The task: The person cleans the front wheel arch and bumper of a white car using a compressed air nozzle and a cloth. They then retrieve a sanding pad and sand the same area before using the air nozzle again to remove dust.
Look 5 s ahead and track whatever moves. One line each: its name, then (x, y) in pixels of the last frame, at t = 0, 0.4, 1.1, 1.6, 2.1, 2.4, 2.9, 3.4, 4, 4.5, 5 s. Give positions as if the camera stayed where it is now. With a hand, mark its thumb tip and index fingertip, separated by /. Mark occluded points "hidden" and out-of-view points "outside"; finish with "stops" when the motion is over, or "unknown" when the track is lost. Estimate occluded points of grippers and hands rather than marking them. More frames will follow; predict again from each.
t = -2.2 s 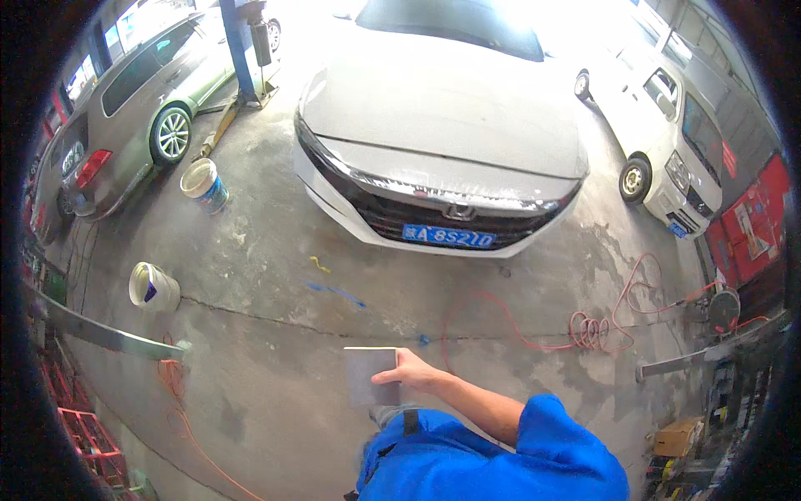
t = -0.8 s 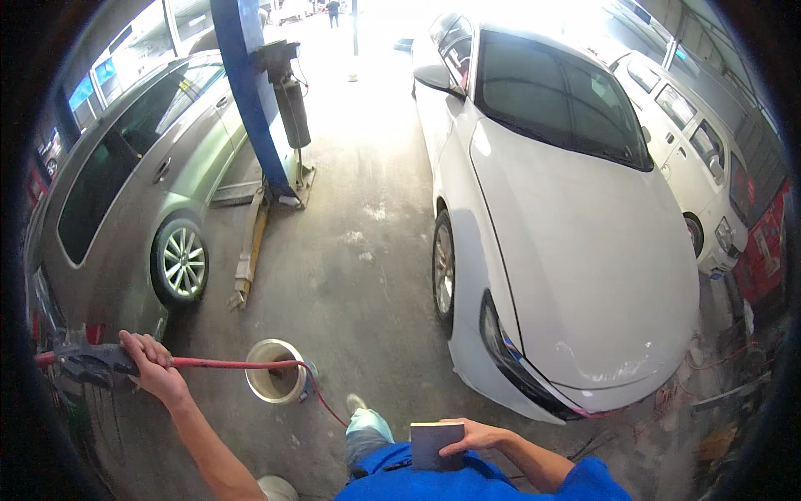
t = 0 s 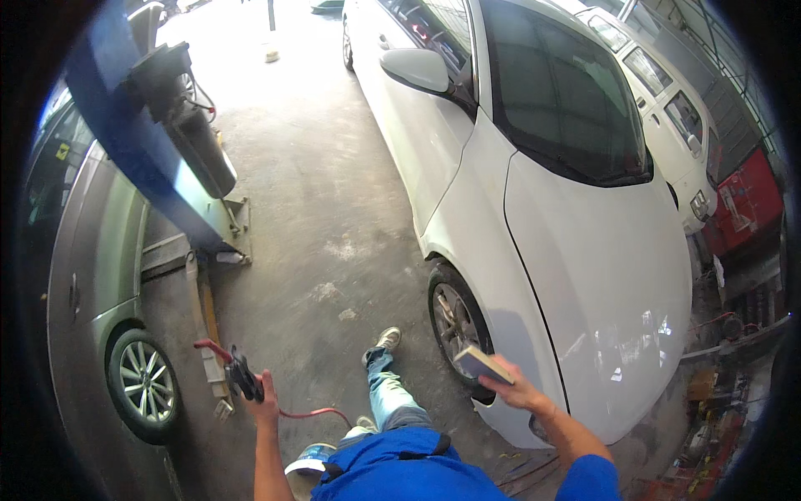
gray sanding sponge pad: (484, 367) (475, 191) (482, 150) (484, 149) (482, 156) (487, 136) (486, 130) (487, 135) (479, 160) (473, 163) (481, 167)
air blow gun with red nozzle and hose: (243, 376) (276, 342) (291, 305) (296, 305) (295, 305) (295, 306) (297, 308) (297, 306) (296, 297) (292, 295) (283, 278)
left hand: (264, 374)/(264, 384) (294, 340)/(289, 351) (308, 306)/(299, 314) (312, 308)/(303, 316) (311, 308)/(302, 317) (310, 309)/(303, 318) (312, 309)/(305, 320) (311, 308)/(303, 317) (311, 300)/(302, 308) (307, 299)/(298, 308) (299, 292)/(292, 300)
right hand: (481, 383)/(476, 362) (483, 194)/(475, 179) (491, 150)/(482, 138) (493, 149)/(481, 136) (490, 155)/(481, 143) (493, 134)/(484, 123) (491, 128)/(483, 117) (497, 136)/(486, 122) (490, 161)/(479, 146) (485, 170)/(479, 148) (485, 179)/(491, 153)

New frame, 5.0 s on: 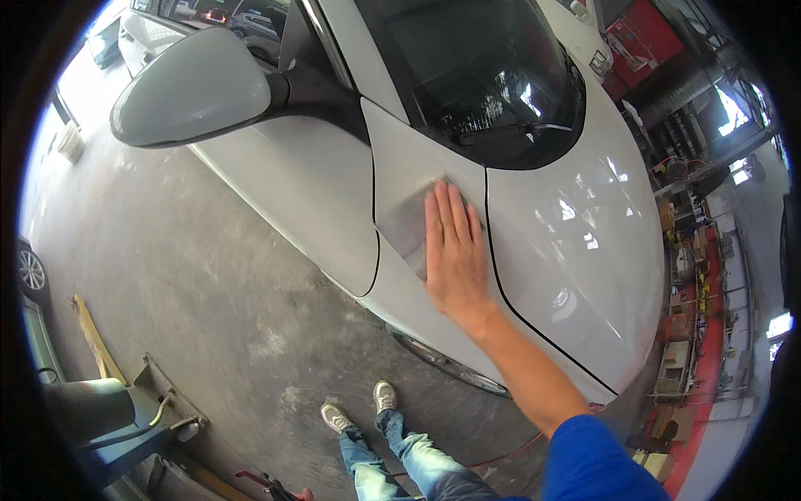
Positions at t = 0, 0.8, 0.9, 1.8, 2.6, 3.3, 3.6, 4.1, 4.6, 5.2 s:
gray sanding sponge pad: (424, 229) (438, 250) (445, 282) (470, 342) (496, 337) (414, 310) (424, 321) (387, 301) stops
air blow gun with red nozzle and hose: (277, 490) (232, 484) (236, 485) hidden (355, 384) (381, 392) (377, 393) (377, 405) (374, 403) (371, 402)
left hand: (304, 491)/(305, 498) (271, 488)/(272, 494) (271, 488)/(272, 493) (232, 455)/(229, 452) (335, 392)/(331, 391) (356, 394)/(355, 393) (352, 396)/(351, 396) (359, 405)/(358, 405) stops
right hand: (439, 246)/(435, 194) (442, 267)/(454, 224) (451, 293)/(462, 253) (467, 349)/(474, 325) (477, 337)/(501, 325) (421, 316)/(404, 302) (424, 327)/(413, 313) (391, 311)/(379, 297) (389, 308)/(382, 296) (387, 305)/(374, 292)

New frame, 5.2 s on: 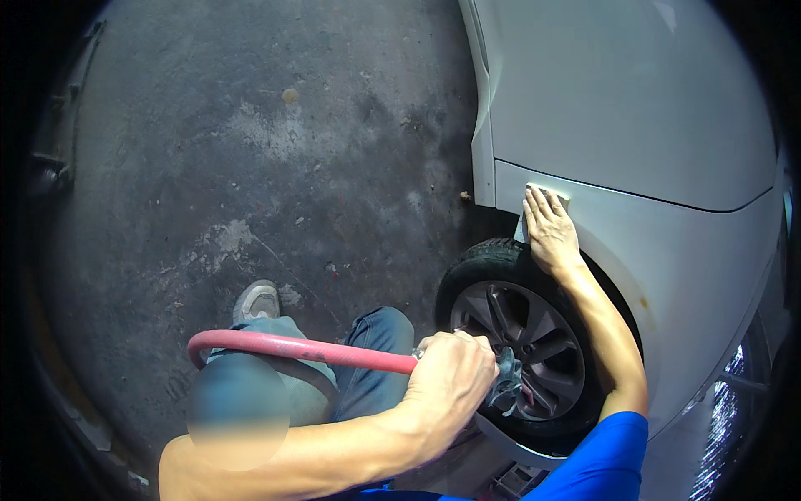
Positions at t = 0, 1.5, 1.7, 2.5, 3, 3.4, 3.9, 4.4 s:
gray sanding sponge pad: (541, 213) (570, 228) (633, 251) (668, 239) (703, 247) (720, 246) (736, 246) (742, 230)
air blow gun with red nozzle and hose: (504, 378) (496, 366) (506, 363) (494, 368) (481, 355) (465, 344) (465, 343) (457, 341)
left hand: (460, 361)/(453, 355) (446, 354)/(446, 348) (449, 351)/(451, 344) (438, 351)/(439, 343) (429, 337)/(429, 329) (416, 329)/(417, 315) (413, 330)/(414, 315) (406, 331)/(406, 316)
right hand: (533, 227)/(528, 197) (567, 247)/(568, 206) (623, 276)/(640, 227) (647, 255)/(690, 219) (688, 271)/(722, 230) (700, 268)/(735, 235) (724, 265)/(749, 229) (729, 244)/(756, 215)

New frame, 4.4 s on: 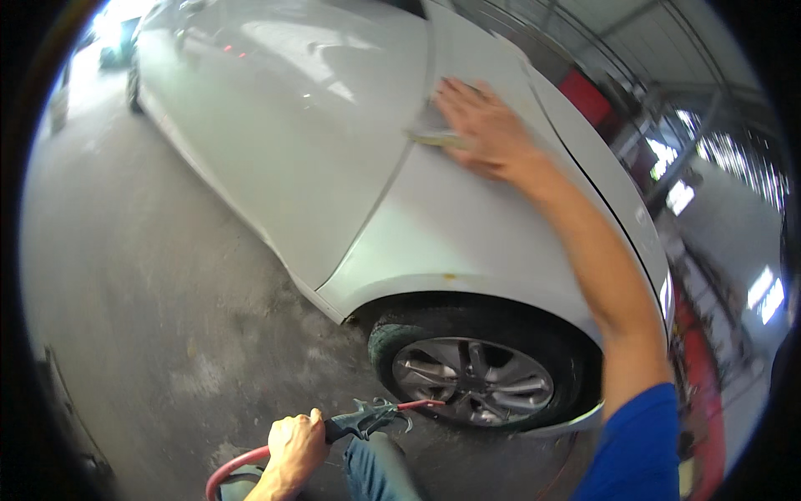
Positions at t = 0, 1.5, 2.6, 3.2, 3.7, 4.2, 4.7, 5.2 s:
gray sanding sponge pad: (446, 119) (570, 238) (612, 265) (523, 151) (536, 167) (621, 276) (648, 327) (658, 326)
air blow gun with red nozzle and hose: (363, 420) (328, 412) (320, 420) (321, 416) (310, 419) (311, 413) (319, 407) (328, 405)
left hand: (321, 437)/(312, 429) (300, 435)/(279, 421) (298, 441)/(275, 428) (302, 440)/(277, 430) (293, 440)/(270, 433) (292, 432)/(272, 424) (288, 429)/(266, 416) (288, 429)/(268, 416)
right hand: (452, 142)/(439, 92) (559, 260)/(584, 222) (606, 292)/(618, 245) (511, 178)/(531, 135) (523, 194)/(549, 149) (610, 300)/(633, 261) (641, 342)/(659, 318) (649, 331)/(656, 329)

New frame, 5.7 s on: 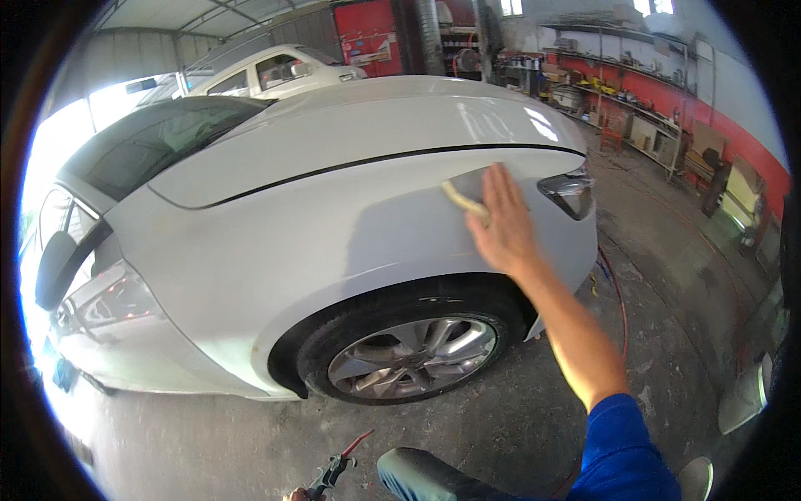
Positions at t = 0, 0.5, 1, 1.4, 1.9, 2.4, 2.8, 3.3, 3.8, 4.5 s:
gray sanding sponge pad: (477, 193) (407, 234) (318, 272) (470, 257) (425, 279) (453, 267) (471, 245) (507, 235) (511, 235) (494, 201)
air blow gun with red nozzle and hose: (329, 476) (332, 474) (350, 459) (337, 481) (337, 472) (331, 489) (326, 470) (322, 469) (322, 463) (332, 461)
left hand: (326, 495)/(317, 494) (330, 496)/(316, 496) (341, 485)/(323, 486) outside (332, 493)/(316, 496) outside (319, 489)/(309, 494) (318, 485)/(307, 491) (318, 483)/(306, 490) (325, 481)/(314, 487)
right hand: (459, 221)/(476, 174) (409, 264)/(416, 207) (319, 307)/(308, 245) (448, 282)/(470, 232) (420, 310)/(435, 260) (439, 302)/(474, 244) (448, 275)/(487, 222) (488, 254)/(524, 209) (505, 267)/(524, 212) (477, 218)/(509, 179)

